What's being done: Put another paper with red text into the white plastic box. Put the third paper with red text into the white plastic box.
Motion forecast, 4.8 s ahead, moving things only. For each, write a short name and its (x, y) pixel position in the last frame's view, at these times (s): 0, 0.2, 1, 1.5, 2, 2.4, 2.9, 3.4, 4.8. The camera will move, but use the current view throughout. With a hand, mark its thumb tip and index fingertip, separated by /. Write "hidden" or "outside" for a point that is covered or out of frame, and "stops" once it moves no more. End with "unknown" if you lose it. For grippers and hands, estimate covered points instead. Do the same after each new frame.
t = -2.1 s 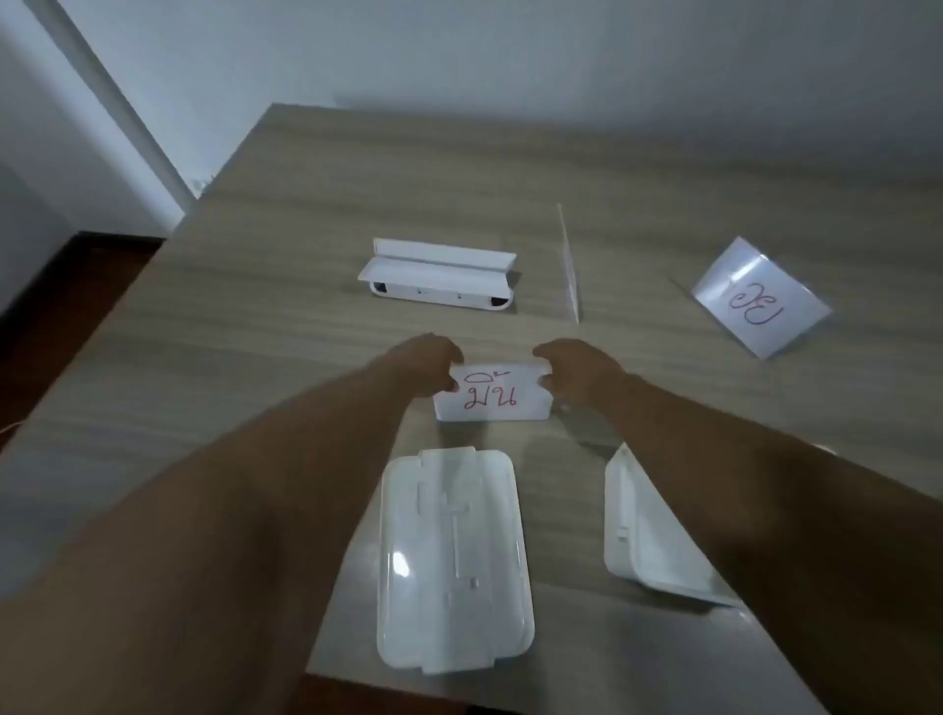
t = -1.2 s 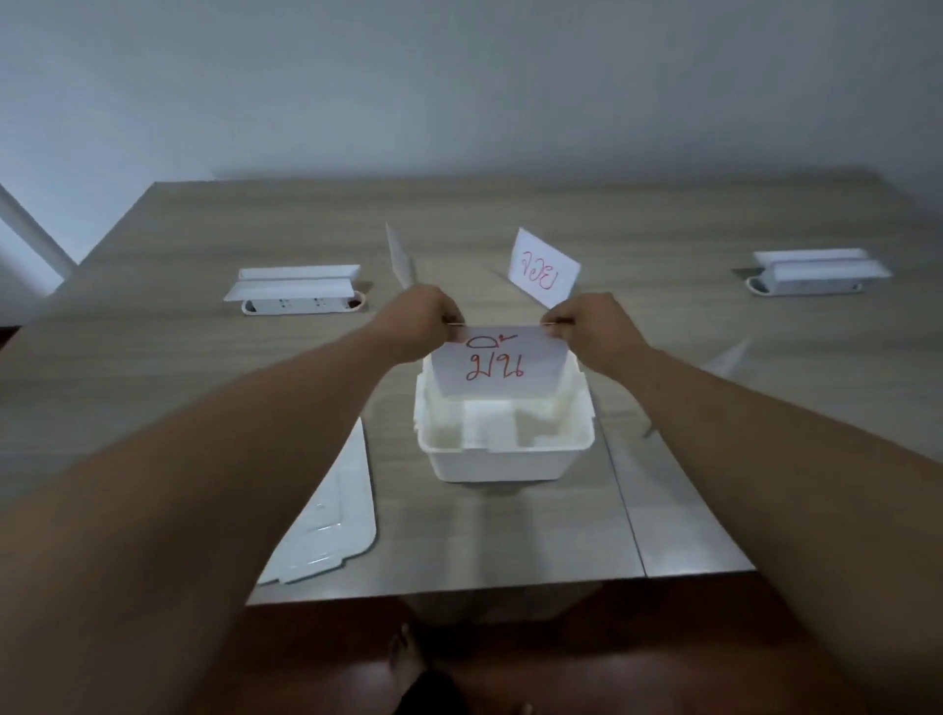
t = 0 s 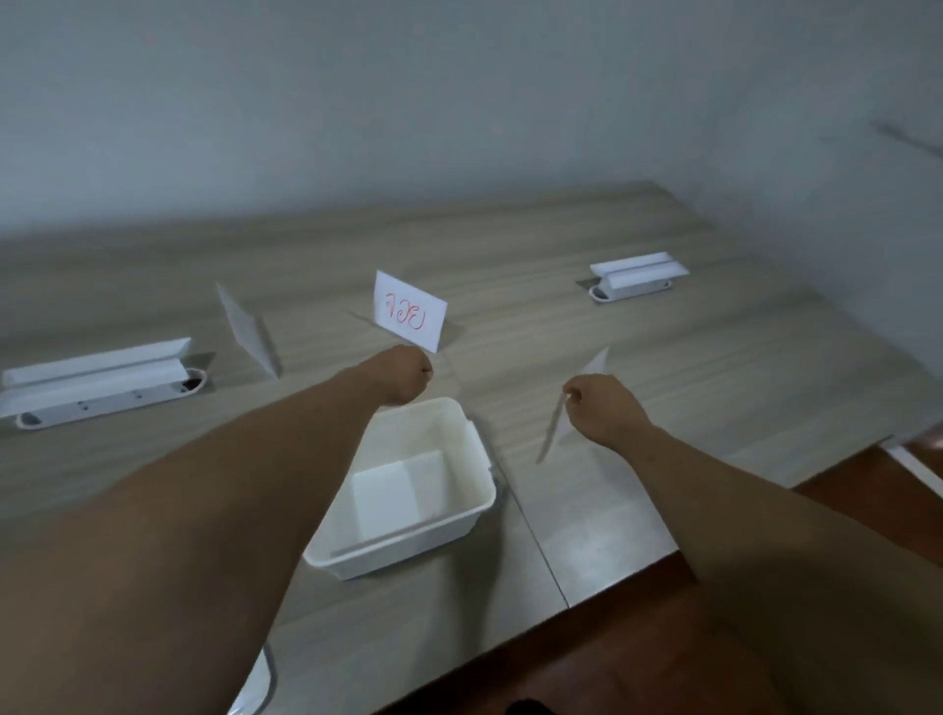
white card with red text: (578, 395) (581, 395) (524, 322) (409, 391) (398, 505) (407, 521) (413, 514) stops
white card with red text: (410, 311) (410, 311) (410, 311) (410, 311) (410, 311) (410, 311) (410, 311) (413, 303) (376, 344)
left hand: (426, 370)/(421, 387) (469, 349)/(466, 366) (504, 304)/(486, 266) (363, 374)/(363, 373) (347, 503)/(356, 494) (370, 520)/(361, 537) (368, 339)/(360, 351) (371, 289)/(357, 281) (315, 327)/(318, 336)
right hand: (577, 398)/(569, 390) (610, 378)/(611, 376) (569, 322)/(569, 329) (448, 378)/(442, 370) (452, 478)/(434, 473) (439, 503)/(441, 503) (457, 336)/(455, 349) (437, 291)/(440, 280) (413, 302)/(407, 291)

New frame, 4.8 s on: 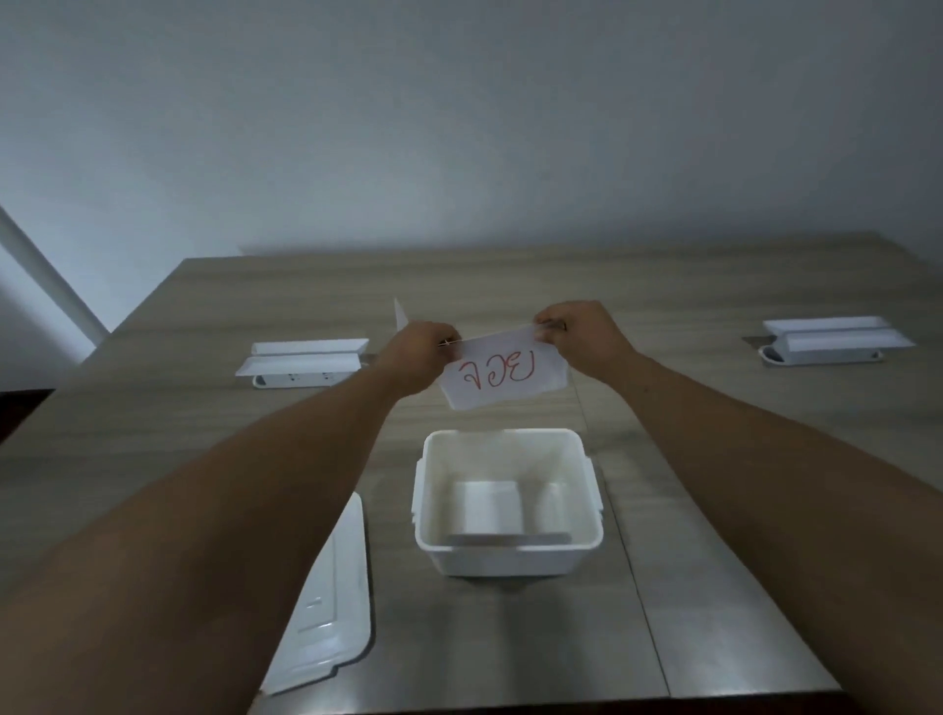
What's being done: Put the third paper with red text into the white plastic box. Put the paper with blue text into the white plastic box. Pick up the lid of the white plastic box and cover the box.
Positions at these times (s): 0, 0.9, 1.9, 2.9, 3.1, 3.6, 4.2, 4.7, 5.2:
white card with red text: (502, 369) (505, 539) (493, 534) (493, 534) (493, 534) hidden hidden hidden hidden
white card with blue text: (401, 317) (401, 317) (401, 317) (449, 335) (477, 360) (512, 488) (487, 539) stops
white plastic box lid: (324, 597) (324, 597) (324, 597) (324, 597) (324, 597) (324, 597) (324, 597) (324, 597) (308, 580)
left hand: (453, 345)/(454, 353) (458, 521)/(461, 532) (386, 346)/(385, 363) (409, 328)/(413, 331) (430, 342)/(438, 341) (468, 460)/(471, 452) (464, 510)/(458, 517) (292, 485)/(291, 501) (230, 583)/(213, 608)
right hand: (543, 335)/(539, 324) (555, 539)/(561, 547) (469, 376)/(481, 358) (468, 316)/(483, 281) (488, 316)/(497, 298) (538, 448)/(542, 451) (530, 506)/(550, 528) (394, 473)/(395, 484) (348, 570)/(351, 572)

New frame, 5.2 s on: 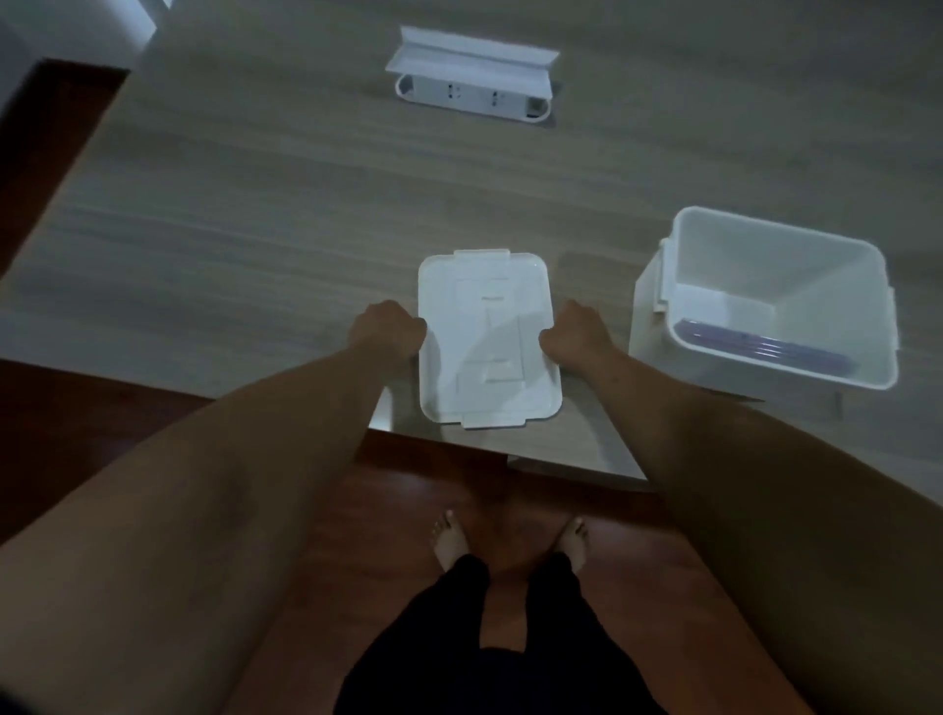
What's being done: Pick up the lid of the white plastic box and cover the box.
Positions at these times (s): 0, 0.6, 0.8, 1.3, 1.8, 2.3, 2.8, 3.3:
white plastic box lid: (488, 338) (504, 252) (596, 186) (827, 156) (877, 138) (725, 289) stops
left hand: (418, 323)/(406, 342) (409, 235)/(409, 257) (469, 184)/(489, 167) (777, 181)/(785, 160) (867, 99)/(825, 115) (680, 278)/(644, 288) (697, 279)/(674, 298) (698, 280)/(666, 286)
right hand: (548, 338)/(548, 341) (583, 271)/(581, 273) (687, 225)/(686, 218) outside outside (895, 313)/(885, 332) (885, 304)/(846, 322) (883, 312)/(868, 327)

